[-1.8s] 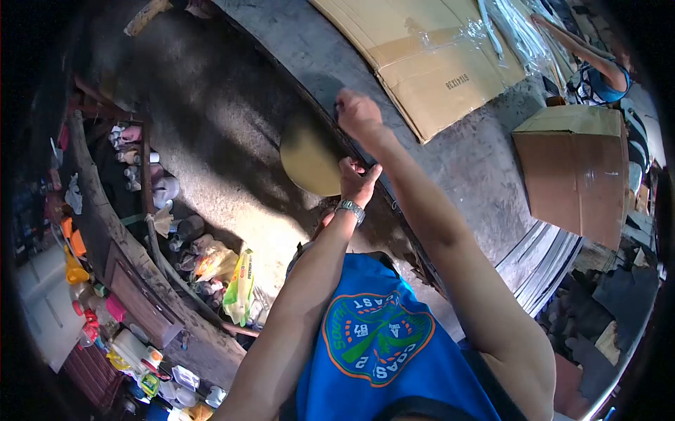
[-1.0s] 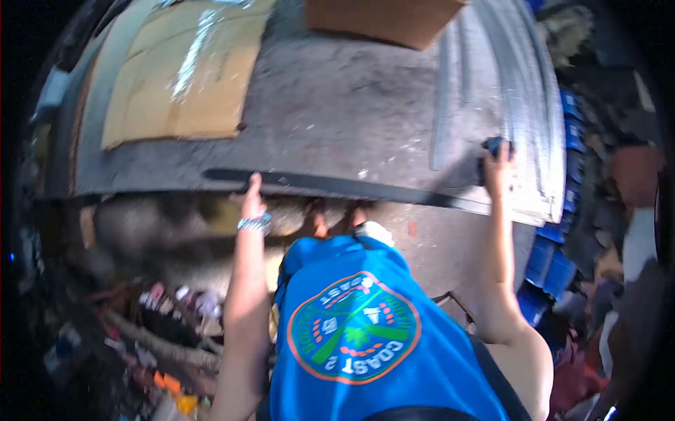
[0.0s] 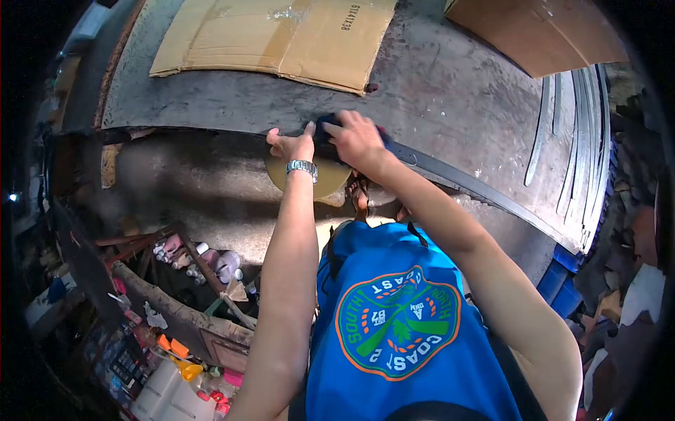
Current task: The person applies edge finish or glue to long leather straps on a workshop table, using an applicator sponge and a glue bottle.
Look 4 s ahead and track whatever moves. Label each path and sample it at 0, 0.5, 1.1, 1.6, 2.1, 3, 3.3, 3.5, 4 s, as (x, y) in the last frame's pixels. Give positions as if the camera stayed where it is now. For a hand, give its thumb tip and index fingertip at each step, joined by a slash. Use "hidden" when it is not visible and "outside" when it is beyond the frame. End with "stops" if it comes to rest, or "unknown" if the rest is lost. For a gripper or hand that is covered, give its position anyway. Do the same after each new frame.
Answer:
long black leather strap: (432, 167) (466, 180) (483, 189) (445, 172) (467, 180) (456, 176) (454, 175) (453, 174) (450, 173)
navy and orange cloth pad: (335, 131) (378, 148) (440, 165) (449, 144) (476, 133) stops
small dark red applicator sponge: (372, 87) (372, 87) (372, 87) (372, 87) (373, 87) (406, 159) (395, 157) (387, 154) (365, 145)
right hand: (338, 140)/(327, 126) (360, 154)/(350, 133) (446, 178)/(444, 161) (456, 151)/(453, 135) (375, 91)/(373, 81) (414, 166)/(410, 159) (402, 164)/(399, 160) (396, 158)/(392, 154) (368, 144)/(370, 141)

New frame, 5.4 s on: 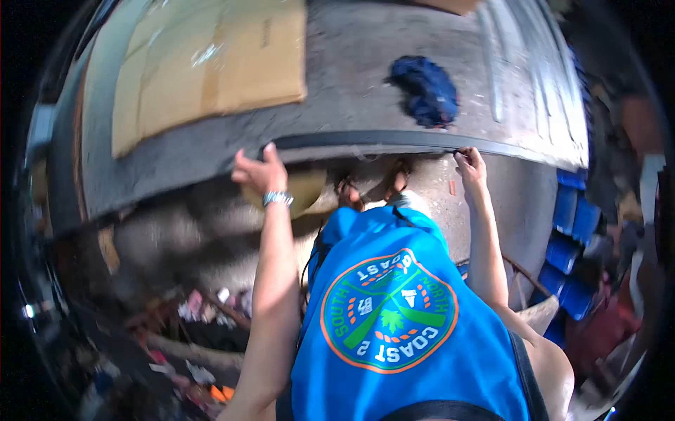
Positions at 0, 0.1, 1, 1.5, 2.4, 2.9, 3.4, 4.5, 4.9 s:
long black leather strap: (417, 139) (459, 142) (497, 149) (567, 151) (554, 151) (548, 153) (569, 158) (576, 157) (576, 157)
navy and orange cloth pad: (426, 91) (426, 91) (426, 91) (426, 91) (426, 91) (426, 91) (426, 91) (426, 91) (482, 122)
small dark red applicator sponge: (459, 154) (482, 155) (566, 162) (548, 159) (506, 153) (476, 155) (489, 187) (528, 114) (527, 117)
left hand: (268, 148)/(238, 153) (270, 143)/(254, 135) (277, 153)/(271, 140) (451, 145)/(449, 139) (461, 145)/(466, 141) (460, 146)/(468, 142) (417, 136)/(421, 131) (494, 137)/(497, 115) (498, 147)/(497, 125)
right hand: (454, 155)/(457, 153) (483, 153)/(483, 151) (570, 160)/(568, 160) (606, 165)/(605, 166) (507, 155)/(510, 155) (476, 157)/(480, 156) (490, 189)/(493, 189) (532, 118)/(533, 113) (514, 145)/(516, 127)

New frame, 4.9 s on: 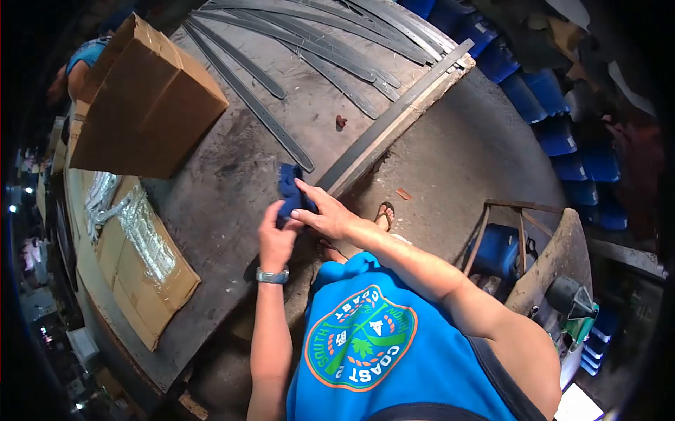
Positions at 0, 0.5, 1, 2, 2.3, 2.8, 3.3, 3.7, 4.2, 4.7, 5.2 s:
long black leather strap: (364, 142) (319, 183) (309, 190) (298, 204) (287, 221) (320, 195) (347, 166) (364, 152) (346, 169) (354, 162) (347, 169)
navy and orange cloth pad: (292, 195) (288, 210) (303, 204) (270, 253) (328, 191) (366, 207) (369, 148) (381, 162) (370, 147) (398, 130) (258, 155)
left hand: (299, 221)/(284, 202) (249, 269)/(243, 270) (248, 269)/(242, 269) (251, 280)/(243, 270) (250, 280)/(241, 271) (211, 310)/(197, 299) (303, 218)/(295, 200) stops
right hand: (297, 215)/(299, 184) (293, 232)/(281, 224) (300, 228)/(292, 222) (263, 284)/(251, 274) (328, 220)/(317, 214) (362, 213)/(364, 193) (373, 166)/(367, 156) (389, 146)/(386, 138) (383, 157)/(373, 145) (401, 142)/(395, 129) (337, 135)/(323, 114)

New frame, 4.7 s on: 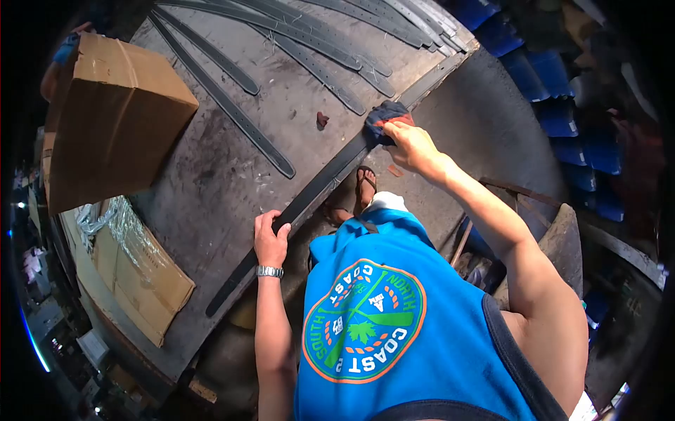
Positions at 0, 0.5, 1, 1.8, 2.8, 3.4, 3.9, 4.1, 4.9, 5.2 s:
long black leather strap: (337, 166) (330, 174) (350, 133) outside outside stops
long black leather strap: outside outside outside outside outside (292, 1) outside outside (278, 7) (290, 53)
navy and orange cloth pad: (388, 122) (235, 161) stops
left hand: (286, 226)/(277, 214) (288, 228)/(277, 215) (260, 227)/(243, 207) unknown
right hand: (391, 145)/(383, 130) (316, 150)/(297, 130) (432, 97)/(424, 86) (507, 129)/(505, 106) (378, 26)/(376, 18) (401, 39)/(388, 34) (391, 30)/(378, 25) (389, 32)/(377, 28) (370, 56)/(359, 56) (282, 12)/(274, 22)

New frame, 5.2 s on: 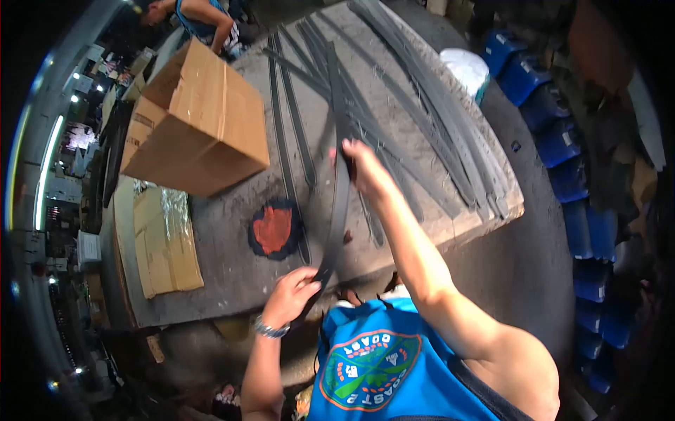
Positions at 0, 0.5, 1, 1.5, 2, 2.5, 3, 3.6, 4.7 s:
long black leather strap: (342, 179) (338, 278) (330, 282) (306, 290) (295, 292) (309, 287) (317, 289) (320, 307) (330, 262)
small dark red applicator sponge: (347, 237) (347, 237) (347, 237) (343, 240) (344, 315) (336, 318) (363, 297) (412, 263) (353, 356)
left hand: (318, 285)/(316, 276) (223, 317)/(221, 312) (216, 300)/(212, 292) (238, 319)/(237, 313) (259, 315)/(260, 310) (278, 306)/(274, 293) (279, 307)/(274, 296) (269, 336)/(268, 330) (332, 351)/(337, 344)
right hand: (346, 141)/(338, 145) (423, 245)/(428, 252) (365, 256)/(373, 248) (343, 244)/(347, 239) (340, 319)/(344, 318) (332, 325)/(334, 319) (359, 301)/(361, 297) (412, 255)/(422, 234) (346, 361)/(356, 353)

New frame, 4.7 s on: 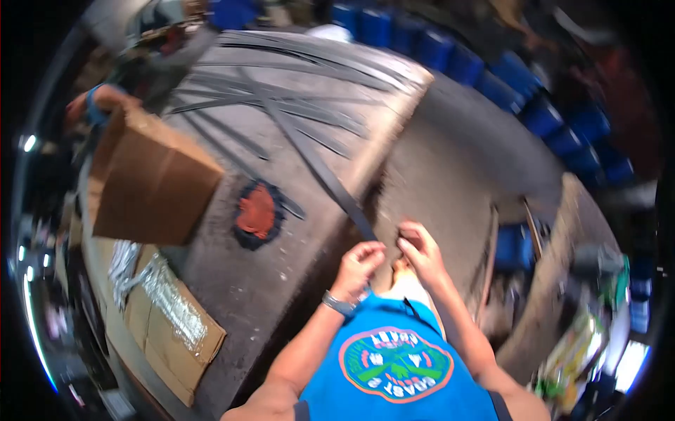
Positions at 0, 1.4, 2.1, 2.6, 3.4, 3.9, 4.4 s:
long black leather strap: (314, 163) (463, 267) (357, 204) (307, 155) (304, 161) (320, 195) (310, 104)
small dark red applicator sponge: (402, 236) (564, 293) (567, 299) (452, 190) (380, 159) (370, 183) (409, 111)
left hand: (381, 254)/(381, 247) (500, 315)/(498, 310) (398, 285)/(395, 283) (366, 228)/(363, 236) (376, 295)/(373, 298) (409, 323)/(406, 328) (386, 133)/(376, 127)
right hand: (401, 242)/(401, 228) (567, 296)/(567, 295) (572, 294)/(573, 291) (456, 192)/(454, 189) (382, 159)/(381, 158) (371, 182)/(372, 182) (412, 106)/(408, 106)

